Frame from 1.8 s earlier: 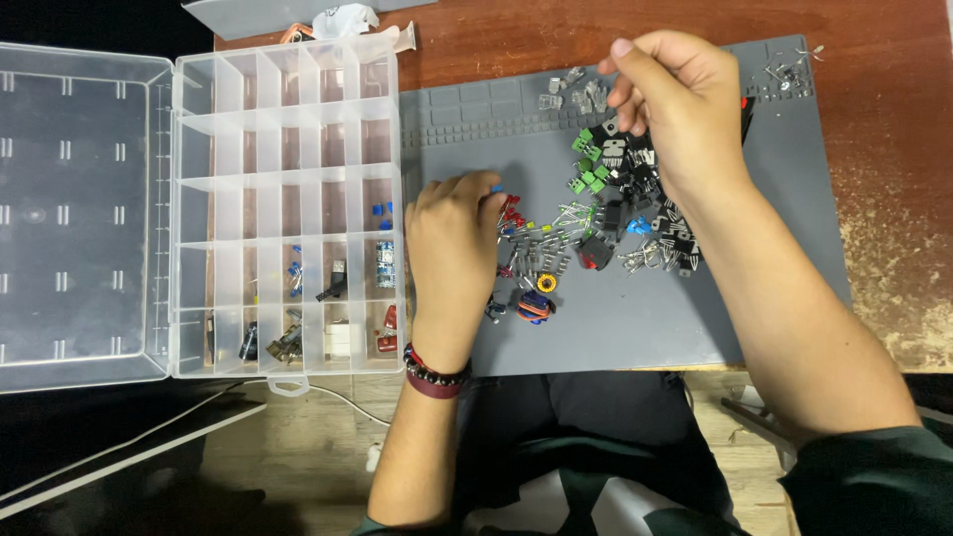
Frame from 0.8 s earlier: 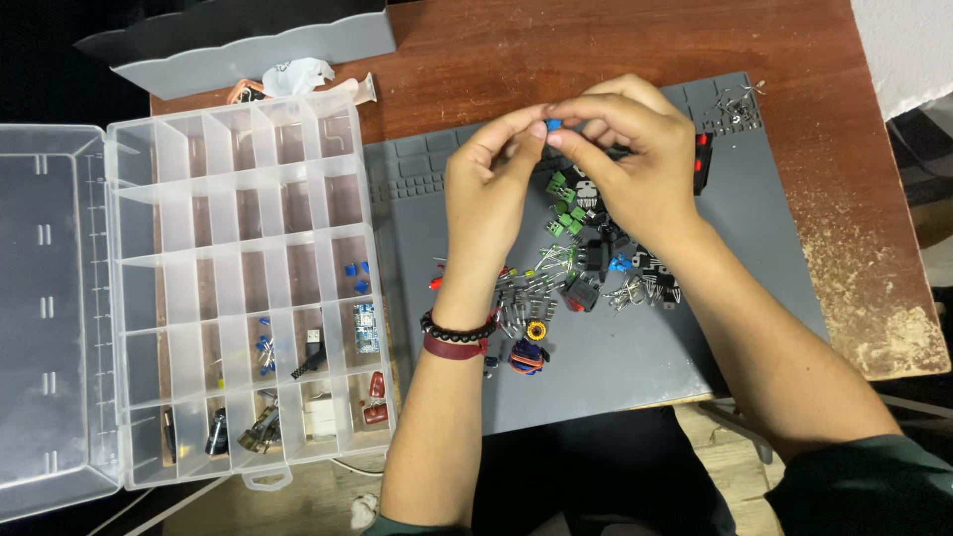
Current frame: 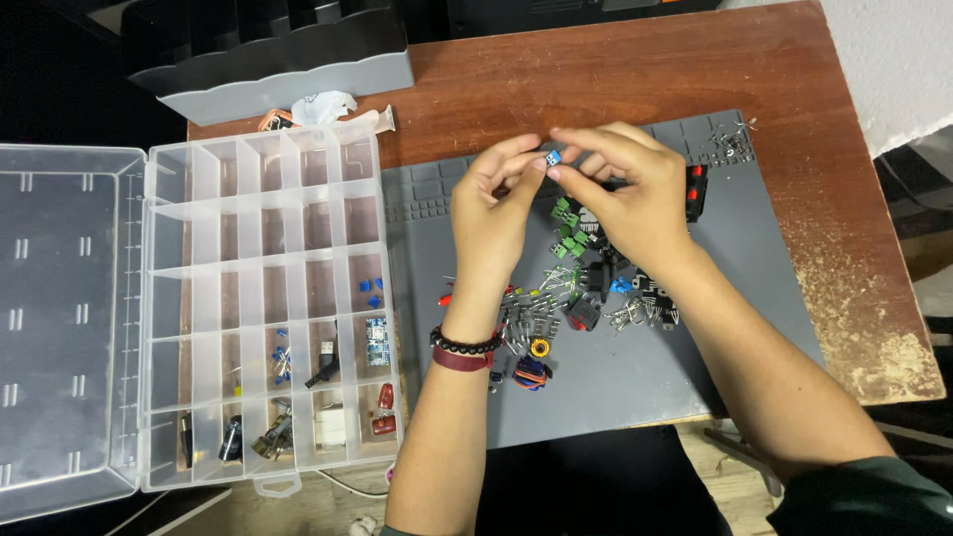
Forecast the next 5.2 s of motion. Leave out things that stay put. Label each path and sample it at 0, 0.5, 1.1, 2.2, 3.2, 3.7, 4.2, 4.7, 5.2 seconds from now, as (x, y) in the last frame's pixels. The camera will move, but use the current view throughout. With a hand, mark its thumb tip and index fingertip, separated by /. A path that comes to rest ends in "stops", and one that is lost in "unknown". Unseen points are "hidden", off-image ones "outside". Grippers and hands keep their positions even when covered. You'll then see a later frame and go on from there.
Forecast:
small blue block component: (552, 158) (558, 164) (554, 162) (545, 157) (561, 159) (566, 147) (569, 159) (566, 167) (563, 175)
left hand: (543, 164)/(539, 136) (554, 165)/(552, 149) (540, 160)/(542, 143) (539, 154)/(540, 137) (530, 142)/(541, 135) (564, 171)/(556, 136) (559, 170)/(565, 146) (572, 178)/(570, 155) (575, 184)/(579, 160)
right hand: (556, 164)/(557, 136) (555, 168)/(564, 152) (555, 165)/(562, 150) (547, 168)/(554, 157) (559, 164)/(570, 149) (573, 152)/(568, 140) (573, 147)/(557, 149) (568, 153)/(546, 165) (566, 172)/(550, 170)

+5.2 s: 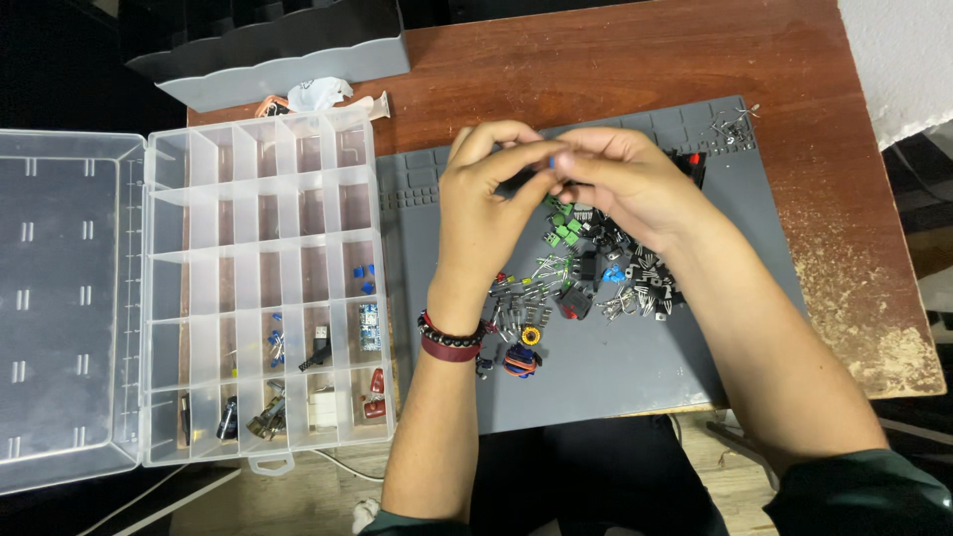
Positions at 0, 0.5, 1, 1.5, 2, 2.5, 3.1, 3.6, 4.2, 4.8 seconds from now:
left hand: (562, 170)/(565, 145) (556, 167)/(554, 141) (365, 275)/(340, 254) (463, 275)/(475, 259) (488, 287)/(495, 280) (488, 296)/(490, 294) (538, 167)/(521, 151) (534, 162)/(520, 140) (548, 170)/(532, 142) (525, 158)/(520, 139)
right hand: (556, 159)/(540, 157) (562, 160)/(548, 152) (544, 157)/(538, 165) (549, 156)/(541, 160) (544, 161)/(538, 168) (542, 162)/(536, 168) (564, 120)/(542, 141) (548, 148)/(540, 148) (558, 136)/(543, 147) (545, 151)/(543, 133)

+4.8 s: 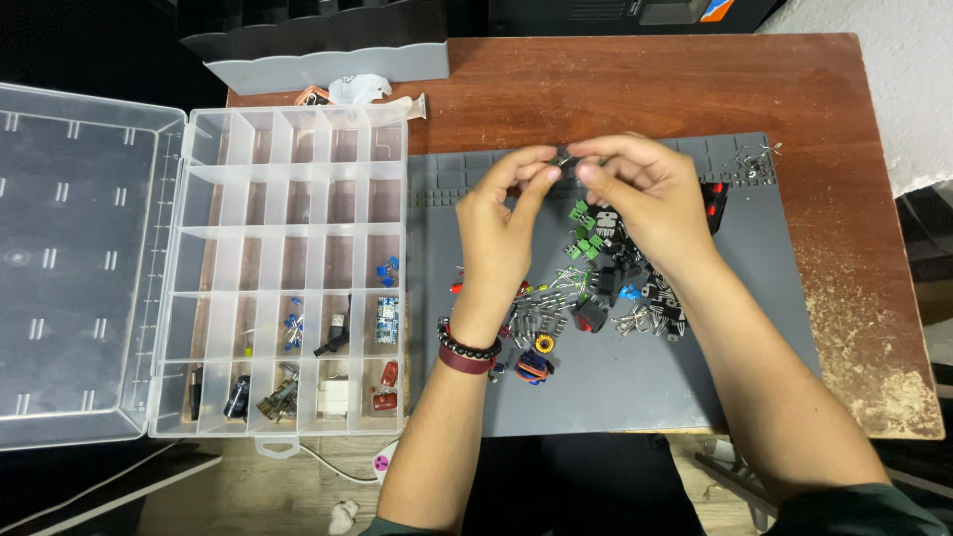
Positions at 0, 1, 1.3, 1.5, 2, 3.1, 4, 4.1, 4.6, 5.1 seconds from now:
small blue capacitor with wire leads: (560, 164) (563, 164) (564, 174) (556, 174) (571, 168) (575, 164) (570, 180) (565, 181) (571, 192) (587, 173)
left hand: (560, 172)/(557, 153) (562, 170)/(556, 151) (568, 172)/(562, 162) (556, 168)/(556, 164) (565, 172)/(563, 156) (572, 171)/(578, 154) (571, 185)/(571, 182) (570, 189)/(571, 186) (579, 196)/(569, 190) (598, 203)/(589, 181)
right hand: (579, 167)/(577, 149) (585, 162)/(578, 153) (562, 184)/(571, 156) (561, 180)/(558, 174) (580, 164)/(569, 182) (591, 154)/(578, 161) (573, 171)/(576, 168) (572, 172)/(577, 169) (570, 176)/(573, 173) (596, 151)/(593, 153)

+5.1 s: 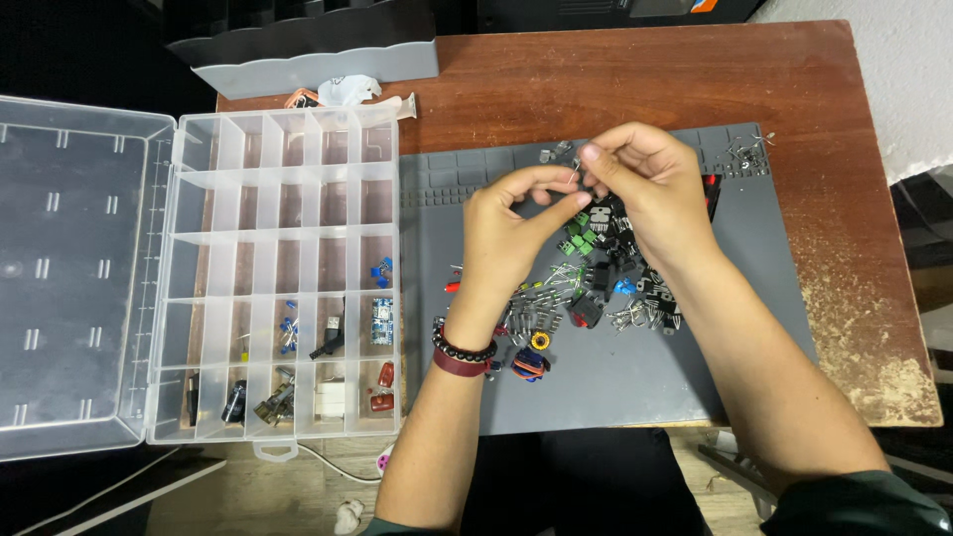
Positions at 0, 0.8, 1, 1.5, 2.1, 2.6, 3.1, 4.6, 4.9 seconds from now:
small blue capacitor with wire leads: (578, 170) (571, 157) (592, 146) (562, 180) (549, 173) (554, 165) stops
left hand: (590, 200)/(580, 178) (568, 181)/(567, 175) (564, 180)/(563, 171) (566, 179)/(564, 165) (548, 168)/(548, 159) (557, 170)/(552, 156) (552, 167)/(549, 160) (551, 175)/(557, 169) (545, 172)/(551, 170)
right hand: (586, 147)/(584, 150) (564, 171)/(562, 159) (580, 158)/(580, 148) (551, 196)/(555, 179) (555, 174)/(549, 171) (568, 160)/(570, 156) (559, 170)/(561, 164) (571, 171)/(564, 173) (561, 175)/(570, 166)

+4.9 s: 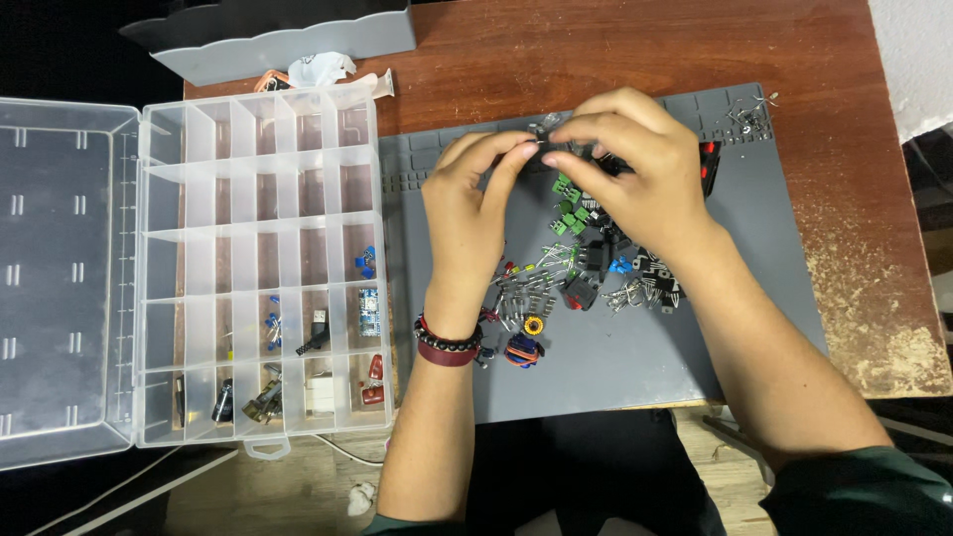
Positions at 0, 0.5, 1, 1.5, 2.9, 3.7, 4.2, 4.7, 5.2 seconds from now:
small blue capacitor with wire leads: (538, 143) (544, 150) (540, 138) (542, 140) (553, 143) (551, 142) (551, 145) (566, 144) (546, 138)
left hand: (527, 148)/(535, 146) (536, 154)/(543, 149) (529, 145)/(534, 141) (541, 147)/(541, 135) (558, 155)/(555, 144) (548, 153)/(548, 144) (549, 154)/(550, 146) (557, 154)/(561, 151) (539, 151)/(541, 148)
right hand: (545, 151)/(554, 140) (551, 143)/(548, 146) (556, 139)/(563, 134) (562, 139)/(560, 127) (558, 138)/(562, 125) (557, 141)/(560, 128) (555, 131)/(560, 140) (578, 120)/(573, 135) (615, 81)/(599, 101)

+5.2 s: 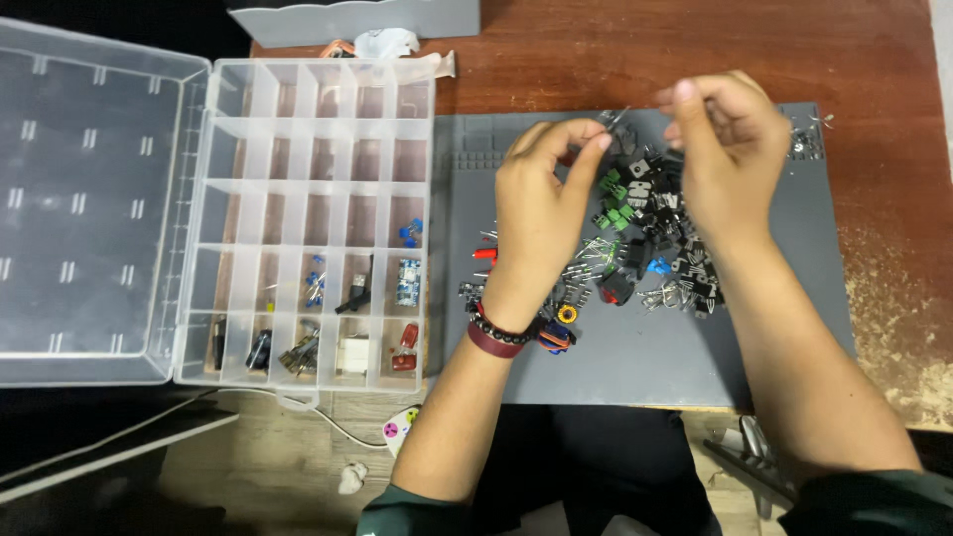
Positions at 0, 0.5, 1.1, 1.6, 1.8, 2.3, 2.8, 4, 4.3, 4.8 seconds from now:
left hand: (601, 139)/(602, 138) (354, 265)/(345, 250) (350, 260)/(342, 246) (538, 244)/(549, 220) (536, 237)/(541, 242) (515, 219)/(535, 197) (589, 140)/(584, 108) (593, 144)/(602, 128) (591, 136)/(601, 129) (575, 129)/(582, 118)
right hand: (684, 80)/(663, 100) (667, 88)/(655, 109) (641, 105)/(634, 123) (631, 116)/(629, 136) (666, 89)/(645, 131) (635, 114)/(621, 146) (600, 147)/(590, 139) (601, 161)/(596, 146) (602, 145)/(599, 143) (594, 148)/(609, 117)

